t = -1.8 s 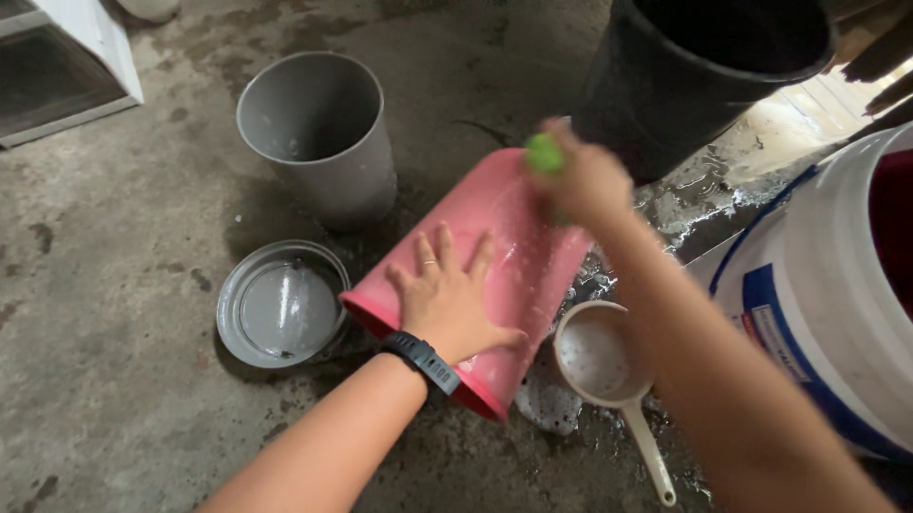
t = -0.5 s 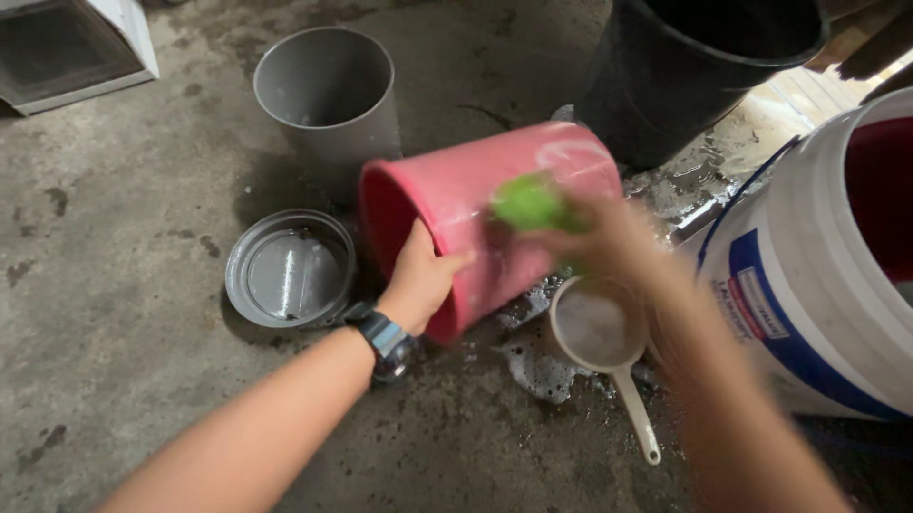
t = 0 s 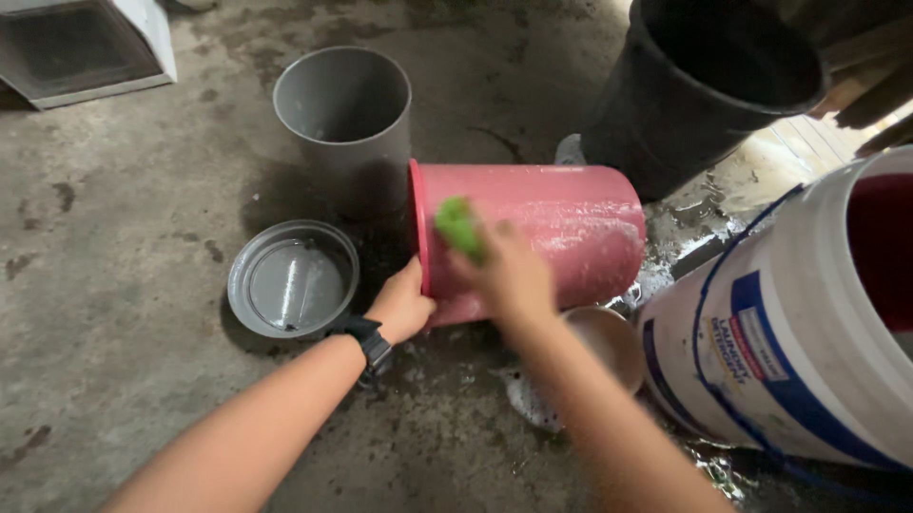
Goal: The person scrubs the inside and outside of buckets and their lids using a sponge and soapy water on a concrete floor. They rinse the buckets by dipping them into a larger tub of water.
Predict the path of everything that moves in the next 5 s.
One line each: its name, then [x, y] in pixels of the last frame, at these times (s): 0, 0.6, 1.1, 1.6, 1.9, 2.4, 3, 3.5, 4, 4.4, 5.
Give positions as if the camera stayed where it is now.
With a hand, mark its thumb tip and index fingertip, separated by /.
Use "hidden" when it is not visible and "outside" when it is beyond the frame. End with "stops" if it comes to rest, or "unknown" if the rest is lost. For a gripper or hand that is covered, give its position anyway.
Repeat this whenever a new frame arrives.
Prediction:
pink plastic bucket: [528, 239] [525, 200] [526, 224] [519, 237] [543, 229] [545, 228] [548, 223] [549, 218] [526, 196] [530, 209] [525, 221]
green scrub brush: [462, 231] [549, 284] [619, 332] [624, 185] [484, 205] [490, 199] [477, 181] [475, 182] [618, 331] [601, 374] [467, 240]
left hand: [435, 300]/[439, 253] [434, 238]/[415, 214] [444, 280]/[431, 258] [464, 277]/[437, 244] [461, 284]/[443, 242] [439, 303]/[424, 258] [462, 291]/[442, 246] [450, 289]/[435, 249] [485, 246]/[469, 217] [478, 248]/[475, 226] [458, 268]/[456, 234]
right hand: [464, 267]/[480, 222] [537, 305]/[554, 253] [589, 334]/[594, 325] [560, 224]/[567, 185] [489, 254]/[486, 206] [485, 248]/[493, 209] [461, 227]/[460, 180] [468, 229]/[470, 177] [627, 353]/[602, 323] [583, 353]/[581, 347] [470, 271]/[477, 255]

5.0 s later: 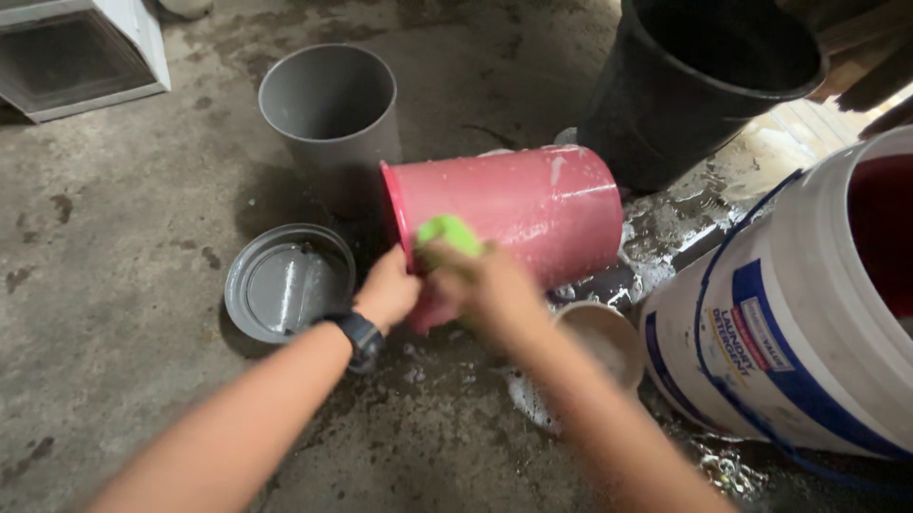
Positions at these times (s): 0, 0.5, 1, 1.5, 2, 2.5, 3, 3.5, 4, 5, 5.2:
pink plastic bucket: [506, 222] [514, 225] [508, 222] [505, 239] [512, 218] [511, 229] [515, 226] [530, 233] [512, 225] [506, 217] [501, 216]
green scrub brush: [448, 244] [451, 214] [452, 207] [608, 205] [571, 335] [452, 229] [504, 186] [467, 207] [617, 346] [541, 188] [500, 190]
left hand: [441, 272]/[439, 238] [445, 283]/[433, 254] [433, 289]/[427, 256] [435, 275]/[425, 247] [425, 262]/[418, 238] [438, 284]/[424, 251] [437, 299]/[421, 267] [427, 302]/[411, 271] [431, 219]/[438, 212] [468, 315]/[463, 302] [458, 315]/[458, 307]
right hand: [451, 275]/[459, 258] [463, 242]/[474, 209] [458, 242]/[443, 219] [592, 239]/[599, 204] [565, 365]/[551, 348] [477, 252]/[481, 227] [503, 219]/[511, 196] [463, 247]/[462, 205] [599, 348]/[587, 318] [526, 234]/[530, 214] [500, 235]/[501, 199]

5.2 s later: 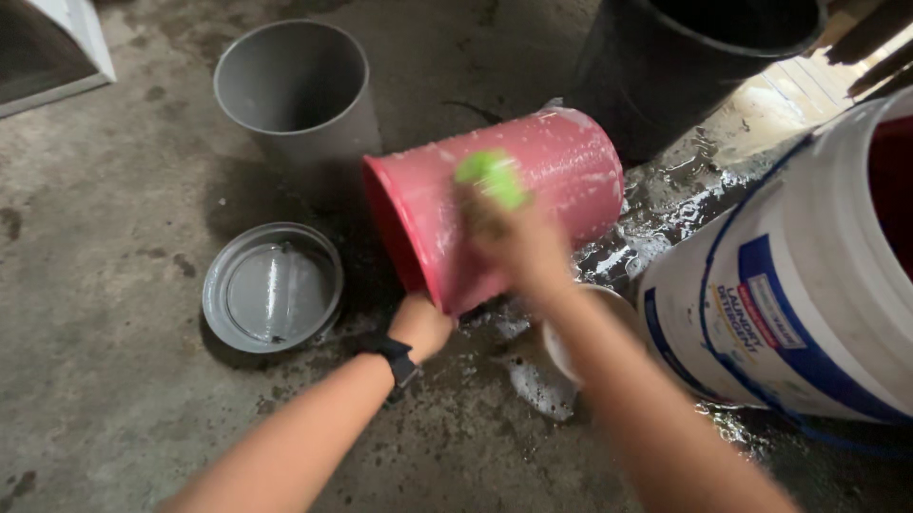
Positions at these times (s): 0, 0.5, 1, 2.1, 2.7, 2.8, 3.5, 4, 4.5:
pink plastic bucket: [492, 208] [502, 211] [488, 201] [505, 207] [507, 204] [496, 213] [486, 220] [495, 230] [496, 222]
green scrub brush: [491, 182] [446, 206] [615, 323] [495, 206] [463, 193] [563, 163] [602, 351] [618, 175] [639, 199]
left hand: [454, 313]/[453, 304] [448, 330]/[453, 320] [440, 224]/[439, 195] [468, 282]/[476, 268] [458, 310]/[460, 310] [444, 316]/[449, 308] [421, 240]/[415, 198] [454, 310]/[464, 276] [459, 312]/[463, 299]
right hand: [493, 231]/[492, 193] [450, 258]/[438, 215] [582, 329]/[582, 314] [503, 242]/[499, 197] [459, 248]/[468, 202] [533, 217]/[549, 170] [575, 340]/[568, 324] [574, 215]/[583, 187] [607, 204]/[626, 175]

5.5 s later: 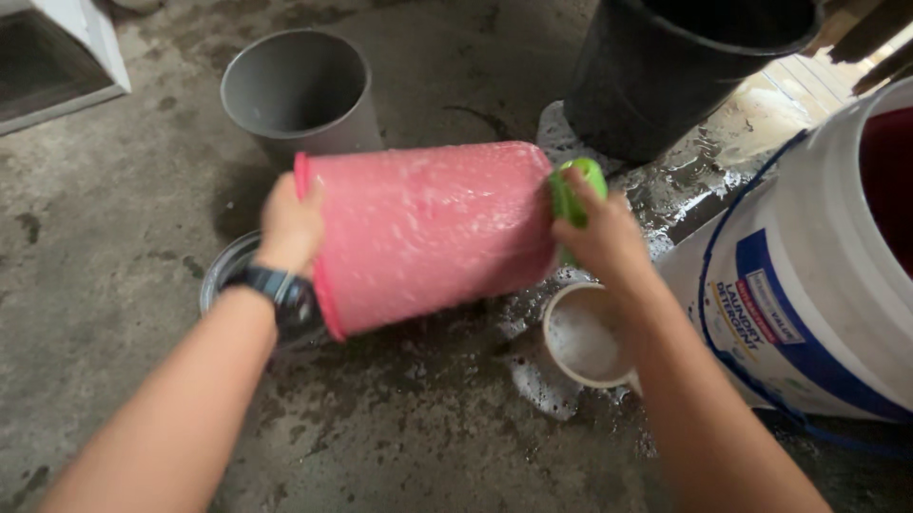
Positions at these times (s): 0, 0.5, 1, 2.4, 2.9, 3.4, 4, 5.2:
pink plastic bucket: [425, 232] [398, 242] [397, 240] [392, 242] [390, 247] [389, 245] [400, 240] [448, 257]
green scrub brush: [576, 195] [535, 208] [508, 156] [529, 231] [518, 241] [499, 225] [513, 238] [542, 180]
left hand: [323, 187]/[318, 189] [464, 203]/[443, 161] [458, 196]/[440, 160] [458, 202]/[441, 162] [450, 199]/[439, 166] [449, 200]/[438, 167] [455, 192]/[439, 158] [331, 222]/[333, 236]
right hand: [551, 232]/[561, 176] [515, 236]/[516, 201] [495, 192]/[491, 161] [512, 258]/[502, 214] [506, 260]/[491, 225] [493, 244]/[476, 210] [505, 283]/[488, 236] [516, 206]/[540, 173]

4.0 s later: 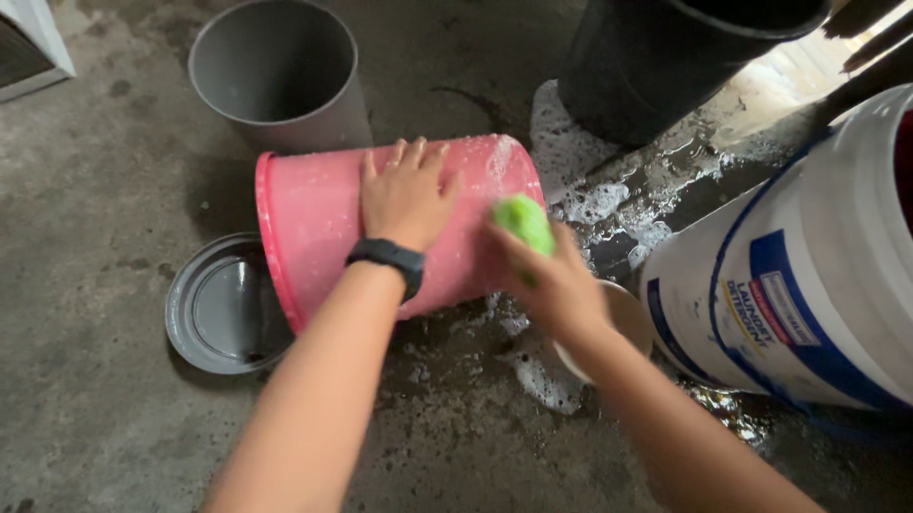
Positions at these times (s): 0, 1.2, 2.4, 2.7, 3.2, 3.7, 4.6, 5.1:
pink plastic bucket: [397, 228] [446, 244] [435, 243] [425, 226] [420, 221] [466, 262] [446, 230] [447, 231]
green scrub brush: [522, 228] [555, 165] [462, 216] [537, 164] [452, 215] [611, 318] [576, 147] [548, 127]
left hand: [458, 176]/[440, 136] [318, 206]/[320, 221] [308, 208]/[321, 218] [302, 186]/[317, 206] [335, 233]/[349, 229] [388, 262]/[396, 252] [342, 218]/[327, 216] [346, 223]/[328, 222]
right hand: [511, 276]/[496, 226] [526, 193]/[551, 157] [449, 243]/[473, 234] [543, 150]/[522, 171] [444, 255]/[471, 193] [605, 328]/[593, 295] [553, 151]/[578, 100] [522, 131]/[541, 86]

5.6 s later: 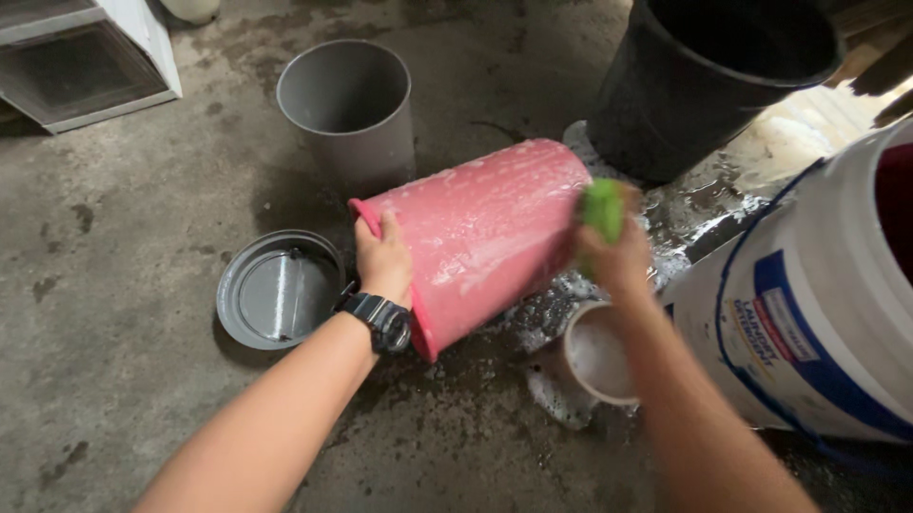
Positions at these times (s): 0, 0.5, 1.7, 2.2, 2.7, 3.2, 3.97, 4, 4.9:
pink plastic bucket: [474, 242] [539, 201] [521, 206] [534, 197] [534, 199] [551, 204] [547, 203] stops
green scrub brush: [601, 215] [674, 239] hidden [543, 151] [508, 78] [514, 181] [583, 171] [608, 162] [554, 193]
left hand: [387, 210]/[381, 205] [393, 238]/[404, 240] [455, 170]/[406, 121] [465, 146]/[441, 117] [478, 168]/[448, 128] [460, 149]/[456, 121] [477, 157]/[469, 118] stops
right hand: [580, 224]/[607, 208] [684, 216]/[668, 187] [607, 361]/[608, 332] [536, 169]/[556, 104] [500, 108]/[534, 76] [502, 200]/[516, 165] [573, 185]/[588, 123] [590, 189]/[605, 129] [542, 221]/[536, 155]

